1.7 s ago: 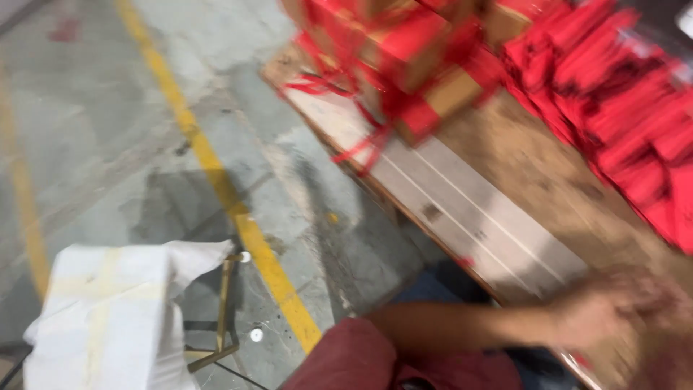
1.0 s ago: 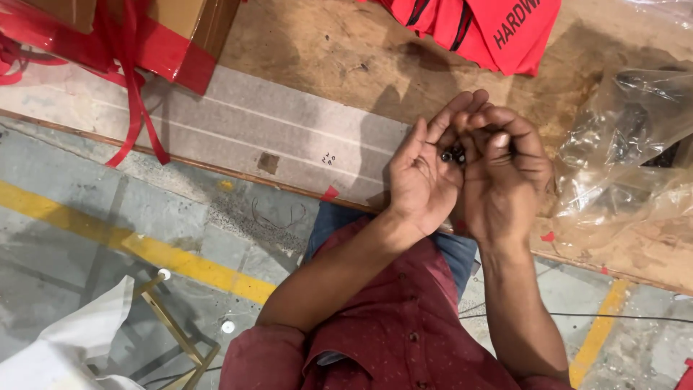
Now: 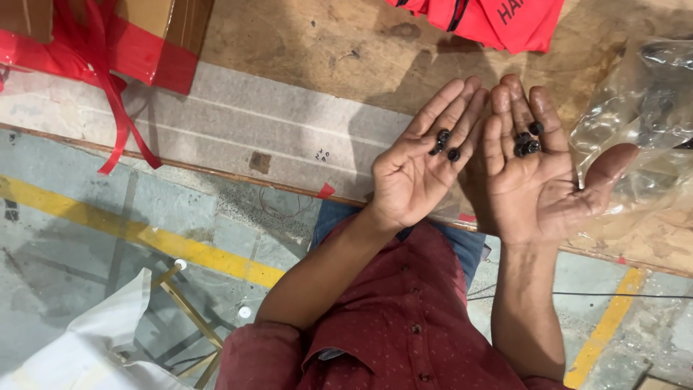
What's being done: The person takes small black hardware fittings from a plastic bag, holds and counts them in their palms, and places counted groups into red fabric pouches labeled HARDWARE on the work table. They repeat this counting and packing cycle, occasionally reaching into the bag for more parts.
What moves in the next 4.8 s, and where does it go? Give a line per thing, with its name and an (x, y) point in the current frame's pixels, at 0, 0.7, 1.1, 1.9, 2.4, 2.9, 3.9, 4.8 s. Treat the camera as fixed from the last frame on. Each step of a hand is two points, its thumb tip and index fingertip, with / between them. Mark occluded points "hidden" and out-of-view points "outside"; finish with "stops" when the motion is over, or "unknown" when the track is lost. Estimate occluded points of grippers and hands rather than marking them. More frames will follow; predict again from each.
red HARDWARE pouch: (511, 17) (511, 17) (511, 17) (511, 17) (511, 17) (511, 17) (626, 30) (495, 155)
handful of small black fittings: (524, 143) (520, 147) (518, 147) (513, 150) (447, 146) hidden (554, 199) (560, 128)
left hand: (428, 135)/(460, 79) (447, 145)/(463, 82) (429, 117)/(460, 79) (405, 114)/(458, 82) (419, 111)/(471, 88) (505, 153)/(555, 121) outside (516, 129)/(508, 122)
right hand: (642, 148)/(538, 100) (628, 151)/(534, 102) (620, 152)/(531, 104) (614, 152)/(527, 103) (555, 171)/(490, 98) (518, 139)/(488, 112) (590, 168)/(572, 163) (573, 98)/(546, 97)

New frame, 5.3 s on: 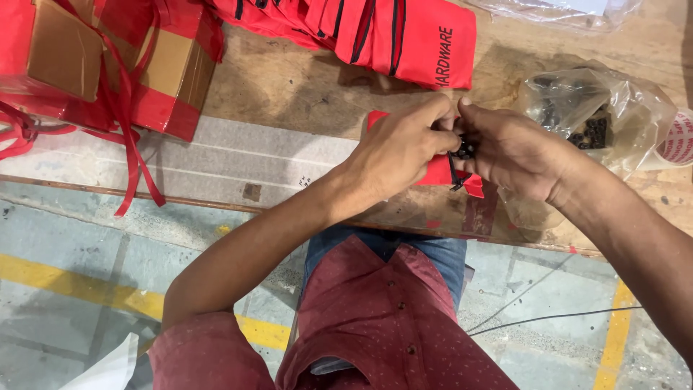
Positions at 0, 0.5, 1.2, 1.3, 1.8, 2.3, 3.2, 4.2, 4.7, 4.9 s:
red HARDWARE pouch: (433, 169) (441, 158) (634, 175) outside outside outside hidden hidden hidden hidden
handful of small black fittings: hidden hidden hidden hidden hidden hidden hidden hidden (647, 161) (479, 170)
left hand: (447, 144)/(444, 142) (448, 137)/(449, 119) (597, 221)/(658, 223) (599, 237)/(647, 235) (454, 194)/(462, 182) (404, 165)/(415, 158) (405, 161)/(413, 152) (407, 163)/(416, 154) (406, 157)/(415, 142) (400, 160)/(438, 150)
right hand: (468, 100)/(446, 123) (475, 89)/(434, 121) (606, 202)/(640, 181) outside outside (525, 158)/(519, 112) (533, 140)/(524, 111) (582, 121)/(580, 105) (649, 139)/(660, 134) (493, 154)/(487, 145)

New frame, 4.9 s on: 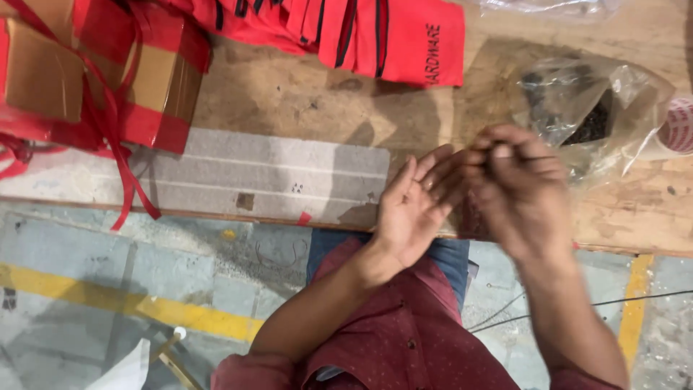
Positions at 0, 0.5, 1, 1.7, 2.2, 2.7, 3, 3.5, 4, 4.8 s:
handful of small black fittings: (489, 165) (459, 165) (448, 175) (450, 183) (455, 173) (454, 176) (454, 176) (453, 177) (458, 171) (459, 173)
left hand: (408, 157)/(447, 145) (377, 161)/(420, 143) (377, 167)/(414, 144) (380, 160)/(418, 142) (400, 193)/(414, 136) (402, 192)/(416, 137) (399, 191)/(415, 137) (394, 190)/(414, 137) (380, 183)/(413, 136) (399, 196)/(416, 138)
right hand: (503, 148)/(498, 139) (500, 146)/(460, 137) (468, 164)/(446, 146) (484, 156)/(439, 157) (507, 161)/(457, 149) (466, 207)/(456, 148) (473, 203)/(456, 147) (506, 159)/(454, 151) (526, 158)/(468, 148) (517, 162)/(470, 149)

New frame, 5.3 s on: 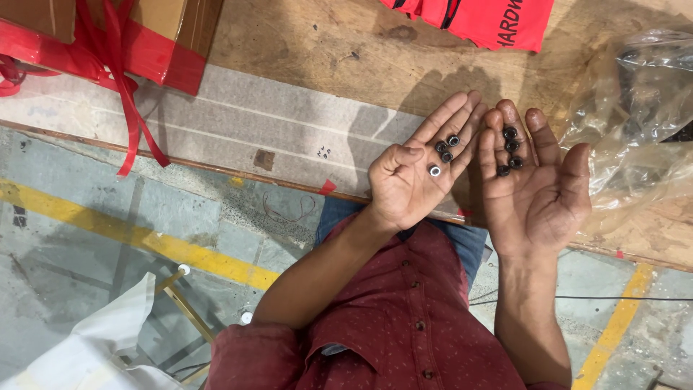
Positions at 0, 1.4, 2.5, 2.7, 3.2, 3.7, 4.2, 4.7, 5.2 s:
red HARDWARE pouch: (496, 22) (496, 22) outside outside (520, 150) (505, 148) (522, 164) (576, 187) outside
handful of small black fittings: (511, 149) (444, 153) (487, 188) (506, 202) (604, 217) (592, 157) (565, 131) hidden hidden
left hand: (417, 150)/(463, 95) (430, 129)/(469, 109) outside outside (503, 122)/(528, 128) (503, 141)/(519, 147) (529, 155)/(567, 158) (511, 133)/(545, 126) outside
right hand: (591, 147)/(532, 116) (549, 164)/(521, 135) (517, 172)/(489, 155) (540, 188)/(508, 170) (657, 202)/(616, 181) (621, 133)/(576, 121) (612, 78)/(549, 99) (667, 218)/(662, 161) (550, 254)/(610, 217)

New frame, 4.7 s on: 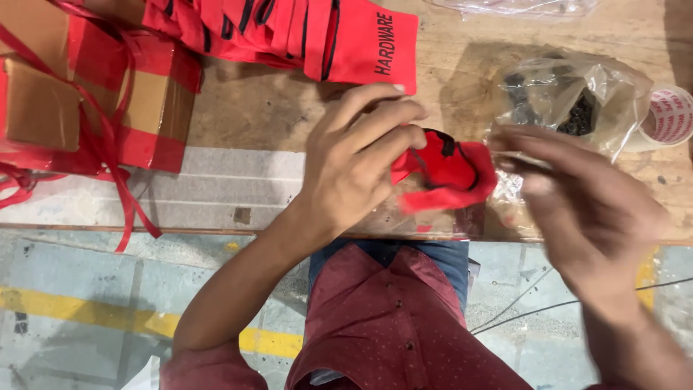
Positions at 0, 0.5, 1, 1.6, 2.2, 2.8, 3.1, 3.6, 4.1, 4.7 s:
red HARDWARE pouch: (433, 168) (553, 215) outside outside outside outside outside stops
clear plastic bag of black fittings: (563, 110) (563, 110) (563, 110) (563, 110) (563, 110) (563, 110) (563, 110) (543, 126) (579, 87) (547, 128)
left hand: (403, 148)/(416, 137) (561, 242)/(596, 232) (488, 220)/(522, 197) (447, 198)/(456, 177) (438, 205)/(446, 182) (431, 203)/(439, 180) (428, 204)/(435, 182) (448, 207)/(457, 171) (442, 203)/(452, 176) (444, 202)/(452, 176)
right hand: (518, 181)/(510, 146) (493, 248)/(534, 208) outside outside outside outside (661, 191)/(649, 165) (479, 211)/(510, 162) (619, 98)/(625, 105) (548, 142)/(541, 114)

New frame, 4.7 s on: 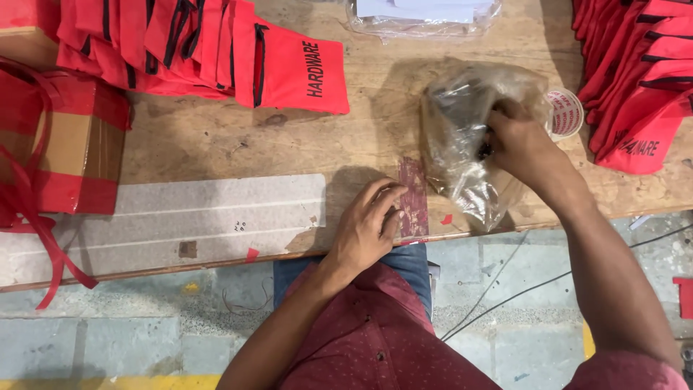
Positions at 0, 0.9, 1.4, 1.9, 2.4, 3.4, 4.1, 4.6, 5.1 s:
clear plastic bag of black fittings: (476, 135) (477, 137) (489, 133) (459, 139) stops
handful of small black fittings: hidden hidden hidden hidden (437, 168) (344, 207) stops
left hand: (401, 214)/(403, 188) (460, 201)/(455, 174) (461, 193)/(460, 158) (443, 208)/(442, 187) (327, 173)/(353, 150) (306, 191)/(340, 161) (310, 189)/(349, 164) stops
right hand: (481, 148)/(471, 125) (481, 140)/(473, 104) (489, 132)/(491, 119) (518, 110)/(513, 105) (448, 144)/(448, 143) (426, 149)/(394, 143) (396, 174)/(380, 146) (405, 163)/(383, 152) (409, 173)/(400, 158)

